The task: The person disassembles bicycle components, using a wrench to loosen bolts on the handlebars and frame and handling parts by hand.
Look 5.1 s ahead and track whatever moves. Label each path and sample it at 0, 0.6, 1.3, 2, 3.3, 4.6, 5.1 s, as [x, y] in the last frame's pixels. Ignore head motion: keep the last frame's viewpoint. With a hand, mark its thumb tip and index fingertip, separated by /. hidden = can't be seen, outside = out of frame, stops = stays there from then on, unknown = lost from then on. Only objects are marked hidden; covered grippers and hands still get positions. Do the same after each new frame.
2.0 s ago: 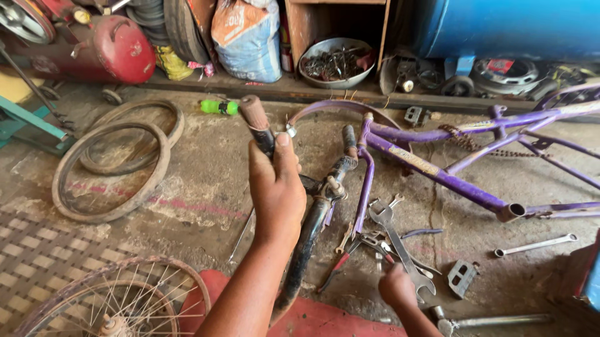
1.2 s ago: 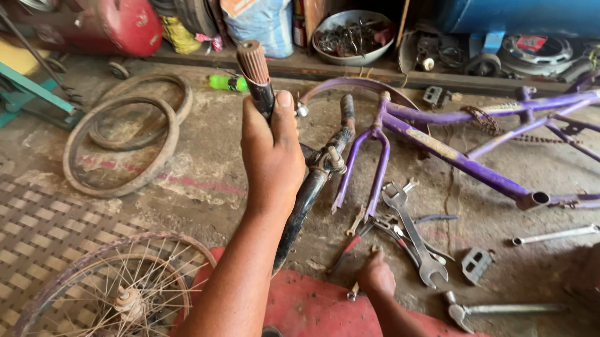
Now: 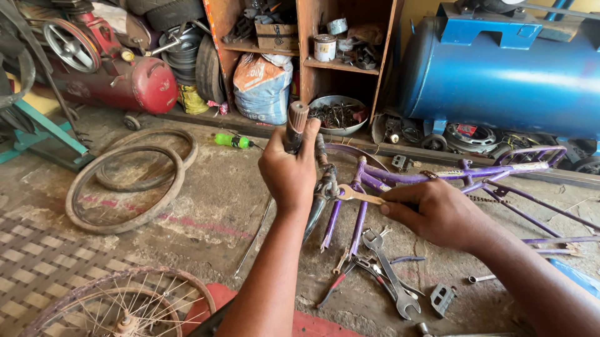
black bicycle handlebar: [323, 195] [340, 182] [332, 187] [339, 186] [190, 198] outside outside
small silver open-end wrench: [366, 198] [395, 180] [376, 187] [384, 179] [377, 184] outside outside
left hand: [316, 120]/[303, 145] [337, 117]/[320, 132] [322, 132]/[318, 145] [331, 134]/[305, 162] [155, 150]/[147, 162] outside outside
right hand: [380, 211]/[379, 201] [403, 190]/[400, 178] [384, 196]/[389, 192] [390, 185]/[406, 195] [396, 186]/[404, 187] [99, 251]/[116, 251] outside

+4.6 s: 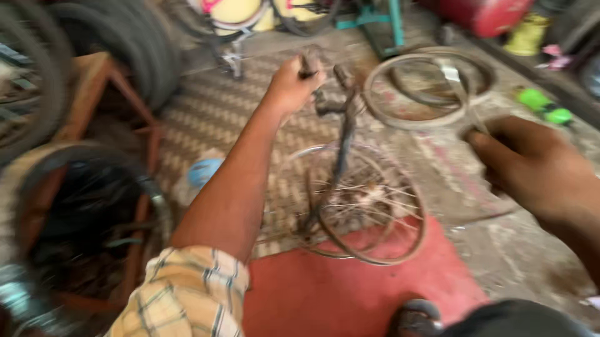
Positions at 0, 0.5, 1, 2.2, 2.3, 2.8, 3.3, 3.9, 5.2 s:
black bicycle handlebar: [349, 117] [250, 211] [255, 229] hidden hidden hidden hidden hidden hidden
small silver open-end wrench: [466, 101] [311, 183] [327, 177] hidden hidden outside outside hidden hidden
left hand: [325, 77]/[320, 75] [234, 185]/[226, 182] [234, 197]/[225, 195] outside outside outside outside outside outside
right hand: [470, 144]/[467, 153] [318, 196]/[325, 201] [335, 196]/[335, 197] outside outside outside outside unknown

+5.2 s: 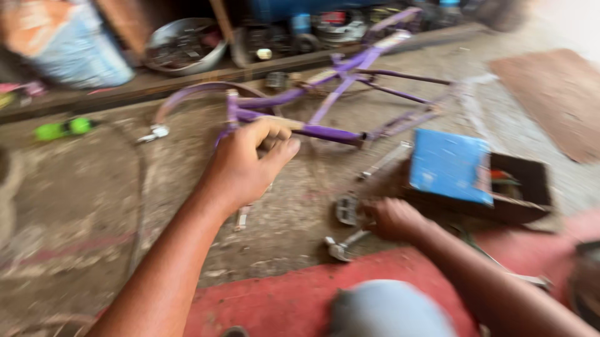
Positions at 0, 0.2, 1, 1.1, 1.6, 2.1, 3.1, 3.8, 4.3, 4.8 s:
small worn spanner: [243, 217] [243, 217] [237, 203] [237, 201] [240, 209] [234, 212] [294, 204] [292, 181] [275, 153] [237, 186]
short silver spanner: [263, 168] [263, 168] [263, 183] [267, 186] [344, 166] [321, 200] [291, 114] [269, 81] [289, 128] [270, 173]
grey bicycle pedal: [346, 211] [346, 211] [346, 211] [346, 211] [346, 211] [326, 227] [281, 137] [266, 81] [274, 85] [274, 85]
left hand: [297, 147]/[288, 138] [246, 189]/[240, 191] [233, 213]/[227, 207] [238, 207]/[228, 199] [236, 217]/[233, 212] [233, 218]/[226, 216] [288, 196]/[283, 197] [291, 186]/[286, 183] [273, 160]/[270, 158] [248, 181]/[249, 179]
right hand: [365, 229]/[361, 212] [307, 189]/[297, 173] [270, 181]/[260, 179] [273, 182]/[266, 180] [352, 176]/[348, 164] [327, 210]/[319, 204] [284, 127]/[294, 117] [271, 85]/[276, 86] [290, 137]/[291, 140] [269, 179]/[267, 183]

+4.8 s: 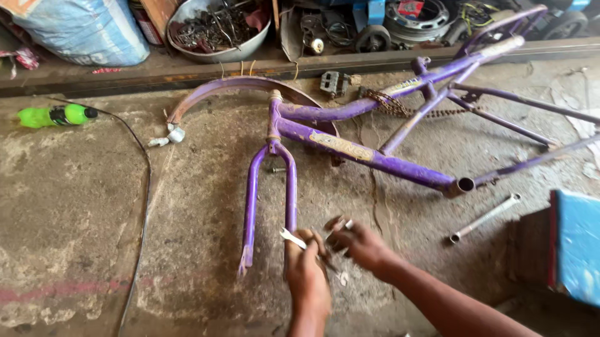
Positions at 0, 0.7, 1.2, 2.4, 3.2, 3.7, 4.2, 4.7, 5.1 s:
purple bicycle frame with fork: [384, 154] [384, 154] [384, 154] [384, 154] [387, 136] [382, 148] [345, 181] [369, 172] [431, 171]
small worn spanner: [293, 239] [348, 252] [361, 247] hidden hidden hidden hidden hidden hidden
short silver spanner: [345, 226] [444, 228] [353, 205] hidden hidden hidden hidden hidden hidden
long silver ring spanner: [485, 219] [489, 212] [369, 224] hidden hidden hidden hidden hidden hidden
rusty bicycle chain: [398, 109] [398, 109] [398, 109] [398, 109] [385, 94] [380, 106] [387, 112] [397, 121] [408, 130]
small metal bolt: [278, 170] [278, 170] [278, 170] [278, 170] [287, 179] [292, 184] hidden hidden hidden
left hand: [312, 237]/[313, 231] [354, 260]/[368, 263] [365, 254]/[369, 246] [294, 249]/[273, 240] [283, 239]/[283, 252] [273, 259]/[262, 249] [216, 297]/[211, 324] outside unknown
right hand: [338, 229]/[331, 232] [459, 238]/[457, 232] [364, 220]/[368, 223] outside [309, 214]/[305, 192] [296, 192]/[293, 191] [339, 166]/[342, 158] [476, 106]/[441, 90] [393, 250]/[411, 166]

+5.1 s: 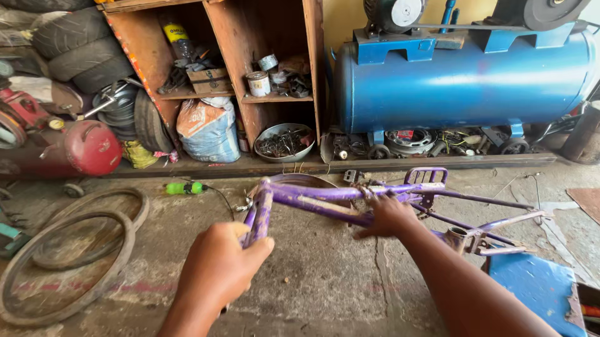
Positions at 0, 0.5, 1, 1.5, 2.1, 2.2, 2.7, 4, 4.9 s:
purple bicycle frame with fork: [375, 211] [356, 210] [348, 174] [333, 186] [346, 186] [348, 194] [362, 191] [291, 235] [344, 221]
rusty bicycle chain: [367, 195] [351, 194] [377, 124] [387, 152] [389, 229] [390, 245] [405, 254] [392, 256] [402, 235]
left hand: [273, 239]/[254, 255] [242, 230]/[231, 236] [189, 265]/[178, 239] [179, 185]/[151, 192] [230, 159]/[199, 156] [294, 137]/[251, 130] [347, 73]/[310, 76] [161, 192]/[146, 216] [270, 229]/[277, 230]
right hand: [353, 237]/[365, 208] [359, 227]/[366, 225] [329, 198]/[349, 187] [304, 202]/[328, 202] [352, 219]/[358, 203] [374, 220]/[372, 215] [471, 287]/[473, 291] [403, 205]/[421, 195] [306, 89]/[318, 65]

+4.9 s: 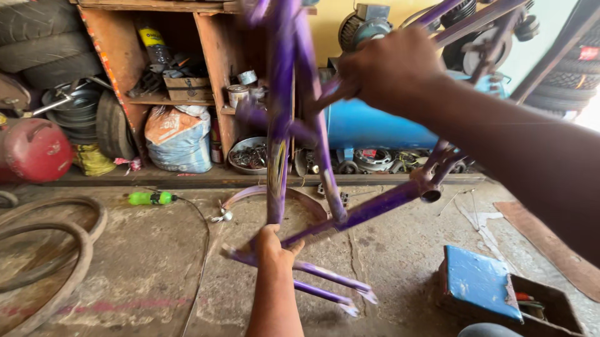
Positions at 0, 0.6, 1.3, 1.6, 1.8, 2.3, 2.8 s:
purple bicycle frame with fork: [339, 215] [324, 237] [252, 241] [248, 244] [250, 245] [216, 238] [246, 240]
rusty bicycle chain: [389, 224] [394, 210] [351, 202] [330, 198] [303, 200] [286, 183] [327, 266]
left hand: [275, 224]/[278, 226] [265, 206]/[242, 217] [317, 132]/[282, 101] [282, 154]/[267, 123] [242, 155]/[227, 126] [189, 150]/[181, 139] [260, 162]/[262, 157]
right hand: [347, 96]/[356, 79] [298, 129]/[301, 108] [187, 132]/[158, 118] [310, 104]/[307, 87] [309, 174]/[298, 158] [290, 142]/[289, 141] [304, 130]/[298, 125]

